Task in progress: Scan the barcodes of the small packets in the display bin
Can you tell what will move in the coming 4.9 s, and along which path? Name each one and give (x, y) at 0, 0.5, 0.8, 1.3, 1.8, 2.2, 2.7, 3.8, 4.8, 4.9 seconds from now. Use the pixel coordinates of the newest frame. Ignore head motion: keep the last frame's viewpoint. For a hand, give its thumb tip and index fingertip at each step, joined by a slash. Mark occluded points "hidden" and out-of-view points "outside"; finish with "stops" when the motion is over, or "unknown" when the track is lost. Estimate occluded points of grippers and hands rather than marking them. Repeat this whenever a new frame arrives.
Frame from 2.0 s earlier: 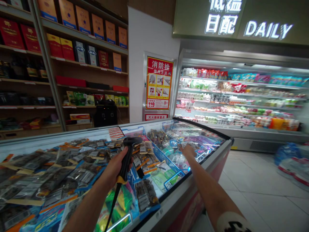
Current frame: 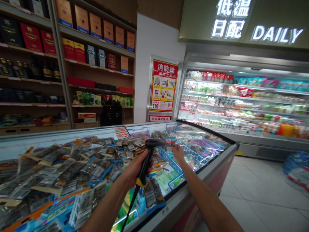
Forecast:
black and yellow barcode scanner: (147, 159) (146, 158) (140, 157) (141, 157) (121, 152) (124, 152) (129, 154) (141, 158) (141, 157) (138, 155)
small clear snack packet: (170, 143) (170, 144) (170, 144) (170, 144) (152, 144) hidden hidden hidden hidden hidden
left hand: (147, 149)/(152, 158) (145, 149)/(151, 157) (140, 148)/(146, 154) (141, 149)/(146, 155) (123, 143)/(126, 153) (125, 145)/(128, 151) (131, 146)/(134, 153) (143, 148)/(147, 157) (142, 148)/(148, 154) (139, 147)/(145, 153)
right hand: (172, 146)/(172, 147) (171, 146)/(172, 147) (171, 146)/(172, 147) (171, 146)/(172, 147) (155, 141)/(153, 140) (171, 141)/(172, 139) unknown

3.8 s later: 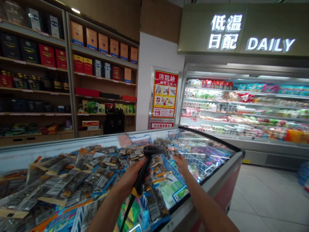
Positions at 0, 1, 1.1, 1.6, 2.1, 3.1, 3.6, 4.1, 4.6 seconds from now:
black and yellow barcode scanner: (145, 167) (146, 166) (143, 165) (110, 179) (147, 171) (179, 176) (200, 178) (207, 172) (185, 170)
small blue-edged snack packet: (172, 152) (172, 153) (171, 151) (137, 165) hidden hidden hidden hidden hidden
blue-edged packet of dark snacks: hidden hidden hidden hidden hidden (136, 151) (187, 163) (176, 152) (163, 151)
left hand: (148, 157)/(151, 167) (147, 157)/(152, 163) (144, 156)/(149, 162) (110, 167)/(117, 178) (142, 169)/(144, 161) (146, 154)/(141, 151) (189, 157)/(181, 154) (181, 152)/(175, 149) (163, 154)/(162, 149)
right hand: (174, 156)/(175, 153) (173, 156)/(174, 153) (173, 156)/(174, 153) (139, 164)/(138, 160) (147, 158)/(143, 161) (180, 165)/(176, 162) (200, 166)/(196, 166) (203, 163)/(200, 168) (182, 159)/(180, 163)

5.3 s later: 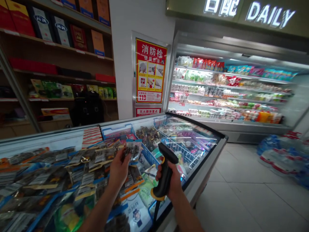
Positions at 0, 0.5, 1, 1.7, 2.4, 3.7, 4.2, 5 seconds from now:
black and yellow barcode scanner: (166, 171) (162, 168) hidden (137, 184) (172, 204) (153, 176) (158, 181) (191, 180)
blue-edged packet of dark snacks: (132, 150) (134, 152) (112, 140) (129, 142) (148, 149) (142, 147) (144, 147) (166, 146)
left hand: (130, 154)/(128, 147) (132, 154)/(131, 147) (111, 143)/(112, 134) (127, 145)/(129, 139) (147, 151)/(149, 145) (142, 149)/(142, 143) (143, 150)/(144, 143) (167, 150)/(166, 145)

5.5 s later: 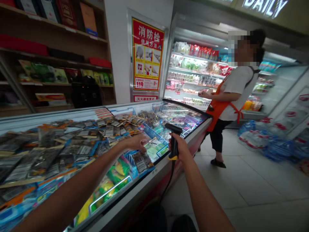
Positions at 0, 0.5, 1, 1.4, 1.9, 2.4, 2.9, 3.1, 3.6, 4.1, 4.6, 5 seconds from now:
black and yellow barcode scanner: (174, 141) (176, 141) (172, 136) (169, 142) (171, 143) (188, 138) (179, 138) (175, 139) (170, 138) (168, 135) (174, 131) (185, 130)
blue-edged packet of dark snacks: (141, 160) (146, 153) (153, 122) (152, 121) (152, 120) (157, 120) hidden hidden hidden hidden hidden hidden
small clear packet of brown snacks: hidden hidden hidden hidden hidden hidden hidden hidden (136, 119) (151, 118) (156, 120) (159, 120)
left hand: (145, 145)/(145, 138) (148, 148)/(146, 144) (150, 123)/(149, 120) (148, 123)/(147, 119) (150, 123)/(147, 118) (162, 125)/(162, 120) (148, 122)/(149, 117) (137, 121)/(136, 119) (134, 121)/(134, 116) (151, 124)/(152, 120) (154, 125)/(155, 120) (160, 126)/(160, 121)
right hand: (172, 133)/(170, 135) (175, 132)/(173, 134) (171, 128)/(168, 130) (167, 132)/(165, 134) (169, 133)/(167, 137) (187, 129)/(184, 132) (177, 130)/(175, 132) (173, 129)/(172, 132) (168, 128)/(166, 131) (167, 124)/(164, 128) (172, 121)/(170, 126) (185, 122)/(182, 125)

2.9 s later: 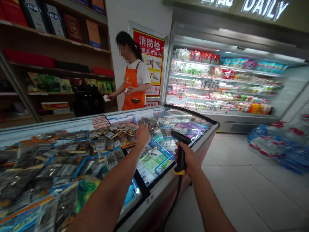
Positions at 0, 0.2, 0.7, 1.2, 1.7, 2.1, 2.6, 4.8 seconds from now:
black and yellow barcode scanner: (181, 152) (176, 154) (169, 154) (167, 151) (174, 145) (189, 143) (178, 150) (190, 147)
small clear packet of brown snacks: hidden hidden (133, 129) (149, 128) (156, 130) (160, 129) hidden hidden
left hand: (147, 131)/(148, 126) (134, 131)/(134, 128) (131, 132)/(131, 125) (149, 135)/(151, 129) (154, 135)/(155, 130) (161, 135)/(161, 129) (141, 132)/(140, 128) (169, 131)/(169, 128)
right hand: (179, 142)/(177, 145) (174, 143)/(172, 145) (167, 142)/(165, 145) (166, 137)/(162, 142) (172, 133)/(170, 138) (187, 133)/(185, 136) (176, 137)/(173, 141) (190, 137)/(187, 141)

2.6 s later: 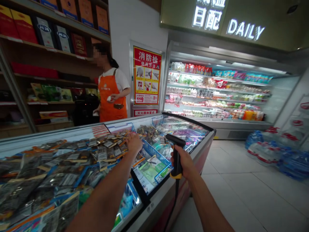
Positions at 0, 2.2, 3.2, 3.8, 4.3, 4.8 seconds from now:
black and yellow barcode scanner: (177, 156) (188, 153) (169, 156) (167, 155) (168, 154) (189, 152)
small clear packet of brown snacks: hidden hidden (139, 134) (149, 136) (152, 137) hidden
left hand: (141, 139)/(140, 136) (168, 138)/(168, 135) (137, 139)/(136, 134) (150, 141)/(150, 138) (154, 141)/(153, 137) unknown
right hand: (174, 144)/(172, 148) (187, 143)/(185, 147) (167, 144)/(165, 148) (165, 143)/(163, 147) (166, 142)/(164, 148) (188, 143)/(186, 146)

